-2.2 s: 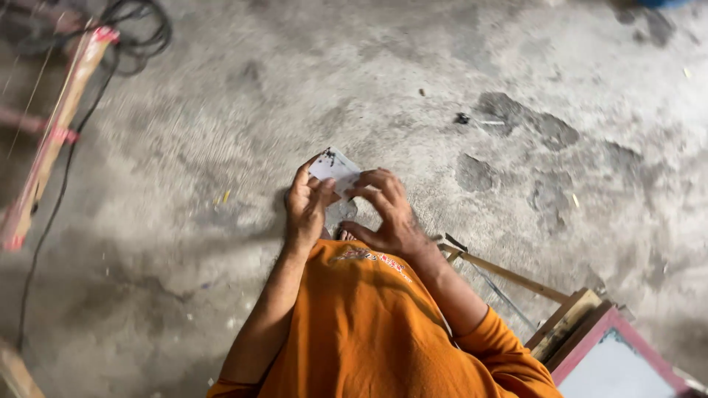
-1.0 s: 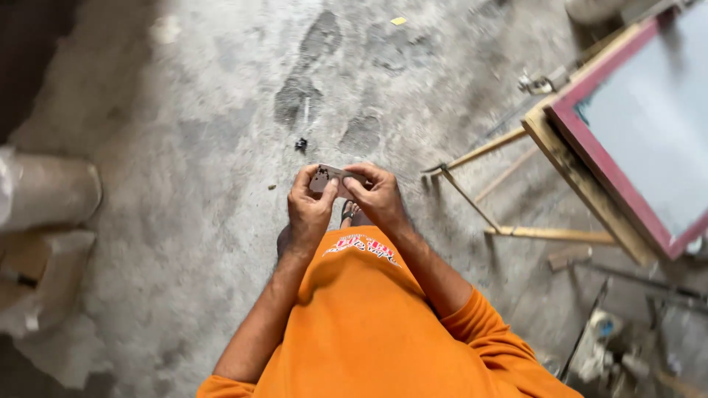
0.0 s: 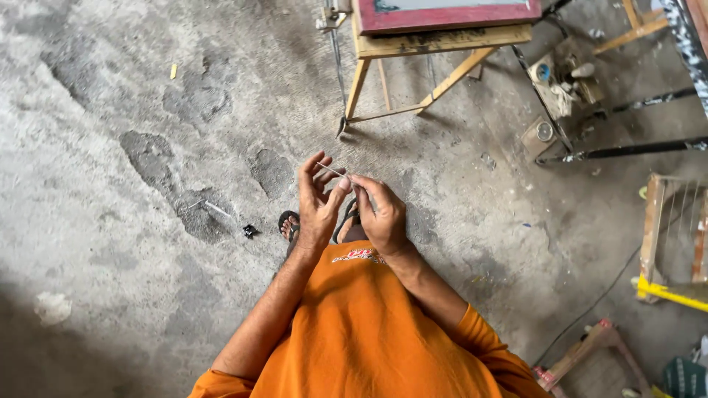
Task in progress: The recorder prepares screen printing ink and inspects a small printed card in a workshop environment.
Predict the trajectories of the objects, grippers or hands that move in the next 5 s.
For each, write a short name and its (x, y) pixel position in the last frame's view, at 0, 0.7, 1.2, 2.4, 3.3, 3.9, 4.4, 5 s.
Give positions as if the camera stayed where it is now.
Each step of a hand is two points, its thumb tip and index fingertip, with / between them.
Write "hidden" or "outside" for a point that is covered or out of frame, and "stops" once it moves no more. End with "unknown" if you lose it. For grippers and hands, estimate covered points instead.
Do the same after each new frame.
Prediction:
small white ink-stained card: (334, 172) (407, 157) (419, 162) (444, 208) (519, 186) (577, 134) (606, 136) outside
left hand: (345, 182)/(325, 157) (391, 144)/(401, 138) (401, 171)/(409, 152) (427, 204)/(440, 198) (525, 167)/(520, 171) (581, 119)/(577, 126) (611, 120)/(609, 127) (686, 227)/(702, 236)
right hand: (360, 188)/(358, 175) (415, 177)/(430, 159) (423, 166)/(425, 160) (451, 215)/(449, 205) (527, 186)/(519, 180) (583, 138)/(572, 136) (606, 144)/(602, 144) outside

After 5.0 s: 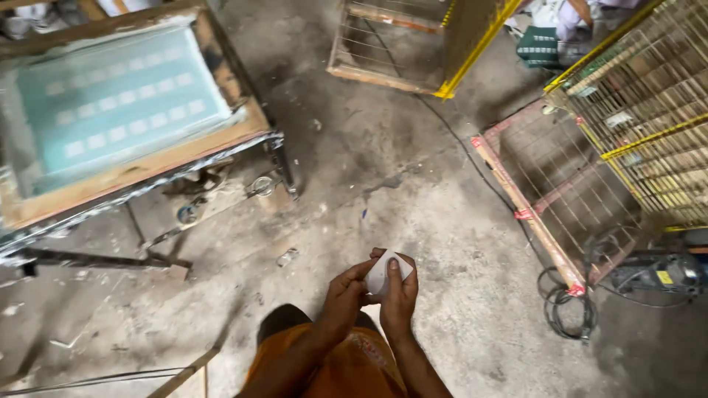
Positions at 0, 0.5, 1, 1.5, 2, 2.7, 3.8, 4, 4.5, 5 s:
small white ink-stained card: (386, 273) (425, 130) (400, 33) outside outside outside outside outside outside outside
left hand: (362, 283)/(376, 263) (400, 135)/(410, 140) (389, 25)/(388, 32) outside outside outside outside outside outside outside
right hand: (394, 261)/(384, 252) (423, 129)/(426, 117) (400, 36)/(397, 28) outside outside outside outside outside outside outside

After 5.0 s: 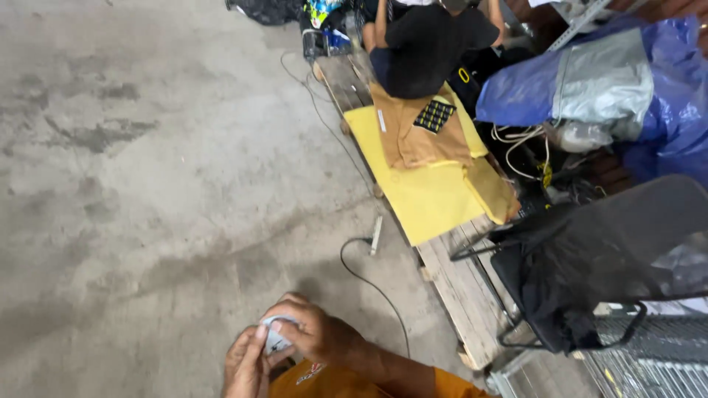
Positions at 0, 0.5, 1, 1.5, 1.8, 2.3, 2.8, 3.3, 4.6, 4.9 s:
small white ink-stained card: (279, 334) (245, 192) (259, 104) (179, 41) outside outside outside outside outside outside
left hand: (261, 330)/(272, 331) (233, 216)/(243, 202) (7, 135)/outside (87, 46)/(92, 59) outside outside outside outside outside outside
right hand: (278, 324)/(269, 321) (237, 166)/(228, 164) (252, 91)/(246, 86) (181, 29)/(177, 31) outside outside outside outside outside outside

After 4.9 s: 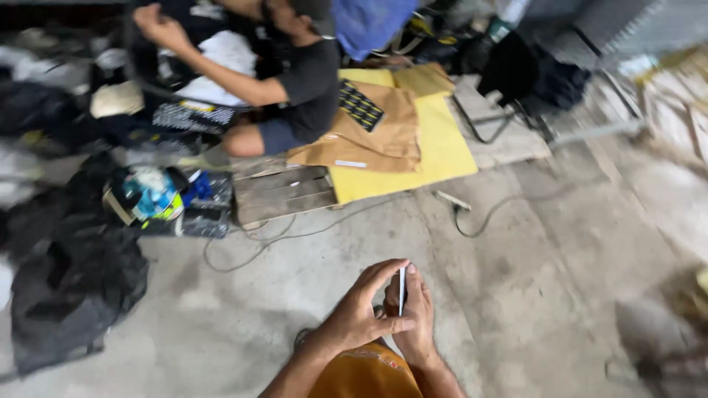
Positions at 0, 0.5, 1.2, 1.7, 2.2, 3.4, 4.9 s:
small white ink-stained card: (402, 291) (346, 325) (348, 348) (386, 328) (427, 321) (530, 382) (566, 384)
left hand: (410, 322)/(402, 264) (332, 299)/(338, 298) (340, 321)/(348, 296) (361, 298)/(387, 295) (406, 285)/(424, 292) (522, 354)/(526, 365) (539, 347)/(545, 360)
right hand: (411, 270)/(396, 286) (346, 285)/(337, 304) (353, 318)/(348, 318) (418, 312)/(413, 313) (481, 315)/(477, 314) (534, 381)/(533, 383) (590, 397)/(580, 396)

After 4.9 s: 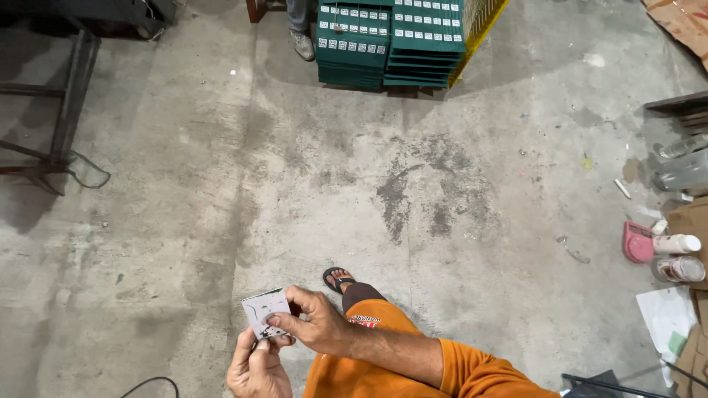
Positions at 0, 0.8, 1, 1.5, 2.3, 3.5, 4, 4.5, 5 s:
small white ink-stained card: (269, 314) (277, 313) (276, 304) (278, 229) outside outside outside outside outside
left hand: (263, 343)/(264, 329) (261, 335)/(250, 314) (264, 334)/(247, 311) (265, 252)/(262, 242) outside outside outside outside outside
right hand: (274, 319)/(277, 316) (284, 310)/(285, 311) (282, 298)/(283, 301) (282, 210)/(280, 211) outside outside outside outside outside

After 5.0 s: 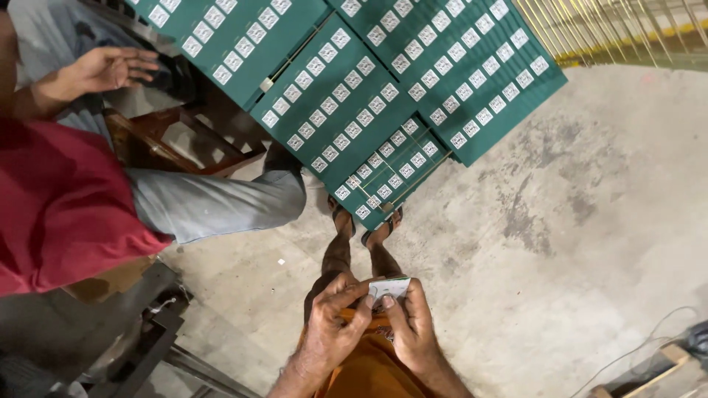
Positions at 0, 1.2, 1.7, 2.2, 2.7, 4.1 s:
small white ink-stained card: (388, 293) (375, 319) (362, 318) (348, 320) (349, 320) (350, 343)
left hand: (368, 301)/(373, 284) (345, 331)/(351, 313) (329, 340)/(332, 324) (312, 348)/(316, 327) (311, 354)/(315, 331) (310, 358)/(314, 348)
right hand: (389, 299)/(386, 292) (377, 321)/(375, 312) (369, 314)/(364, 302) (357, 312)/(352, 301) (361, 310)/(357, 298) (361, 330)/(357, 314)

